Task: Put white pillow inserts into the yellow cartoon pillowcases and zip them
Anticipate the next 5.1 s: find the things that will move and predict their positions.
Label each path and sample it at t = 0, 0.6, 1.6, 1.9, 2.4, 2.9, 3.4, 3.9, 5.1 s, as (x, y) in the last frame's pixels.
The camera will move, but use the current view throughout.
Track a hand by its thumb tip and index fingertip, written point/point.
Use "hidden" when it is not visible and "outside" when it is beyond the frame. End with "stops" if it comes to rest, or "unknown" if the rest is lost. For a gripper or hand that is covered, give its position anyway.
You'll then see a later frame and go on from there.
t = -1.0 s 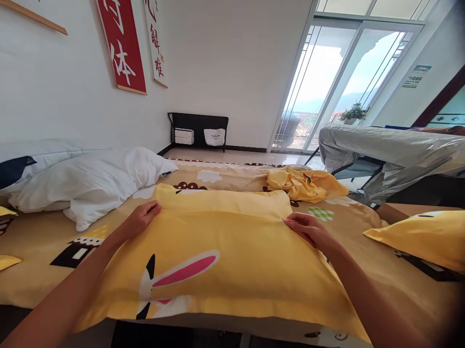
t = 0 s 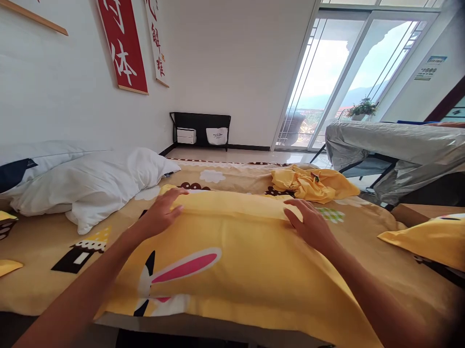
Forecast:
yellow pillow with rabbit and carrot print: (231, 251) (229, 252) (226, 242) (223, 231) (225, 232) (224, 243) (224, 239) (222, 243) (224, 244)
left hand: (178, 209)/(181, 202) (191, 214)/(191, 202) (148, 197)/(146, 210) (142, 197)/(143, 212) (181, 203)/(182, 189) (181, 233)/(181, 213) (111, 262)/(113, 239) (220, 232)/(224, 215) (112, 280)/(115, 259)
right hand: (288, 214)/(288, 214) (270, 221)/(265, 209) (307, 228)/(302, 234) (302, 216)/(300, 224) (270, 209)/(271, 199) (264, 235)/(266, 216) (312, 258)/(315, 241) (225, 234)/(224, 218) unknown

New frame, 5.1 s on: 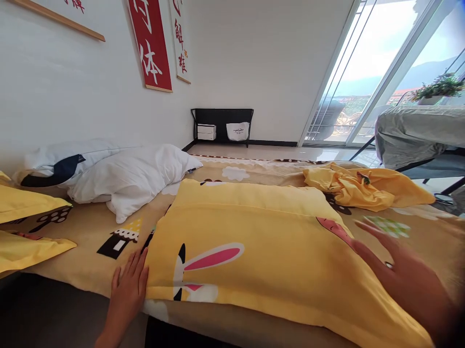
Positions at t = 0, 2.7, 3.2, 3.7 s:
yellow pillow with rabbit and carrot print: (251, 246) (295, 164) (264, 227) (258, 227)
left hand: (145, 268)/(147, 248) (157, 149)/(154, 149) (141, 227)/(146, 231) (153, 242)/(153, 241)

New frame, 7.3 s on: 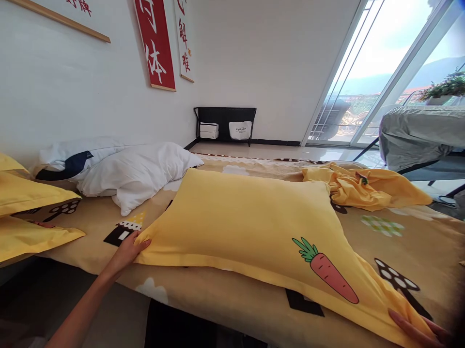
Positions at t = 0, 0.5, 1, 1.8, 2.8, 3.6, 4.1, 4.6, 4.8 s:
left hand: (155, 241)/(148, 238) (153, 242)/(147, 235) (151, 241)/(149, 224) (211, 194)/(206, 185) (205, 194)/(201, 186) (204, 194)/(200, 186) (204, 200)/(201, 189) (160, 252)/(158, 232) (155, 255)/(154, 236)

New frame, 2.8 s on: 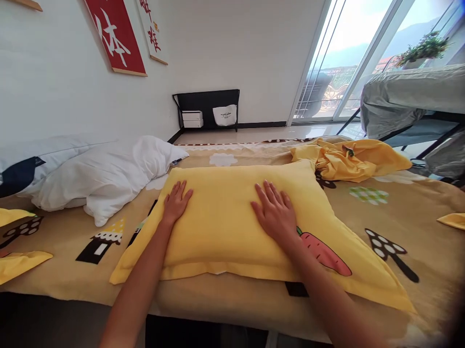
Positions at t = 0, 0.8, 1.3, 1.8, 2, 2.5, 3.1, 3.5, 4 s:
left hand: (190, 190)/(186, 181) (189, 189)/(184, 181) (189, 196)/(185, 184) (146, 260)/(142, 238) (141, 264)/(139, 243) (241, 205)/(237, 183) (236, 220)/(235, 198) (233, 213)/(228, 204) (234, 176)/(226, 173)

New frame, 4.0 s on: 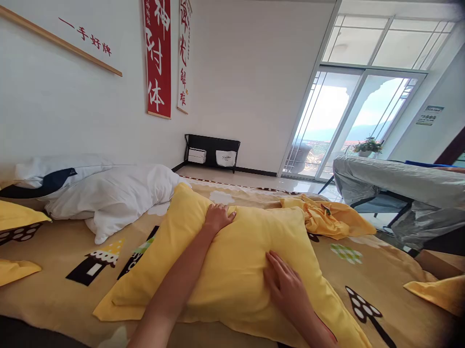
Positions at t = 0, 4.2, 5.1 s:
yellow pillow with rabbit and carrot print: (234, 259) (251, 247) (231, 242)
left hand: (235, 214)/(227, 210) (115, 154)/(116, 169) (109, 161)/(108, 171)
right hand: (266, 267)/(265, 253) (364, 188)/(354, 172) unknown

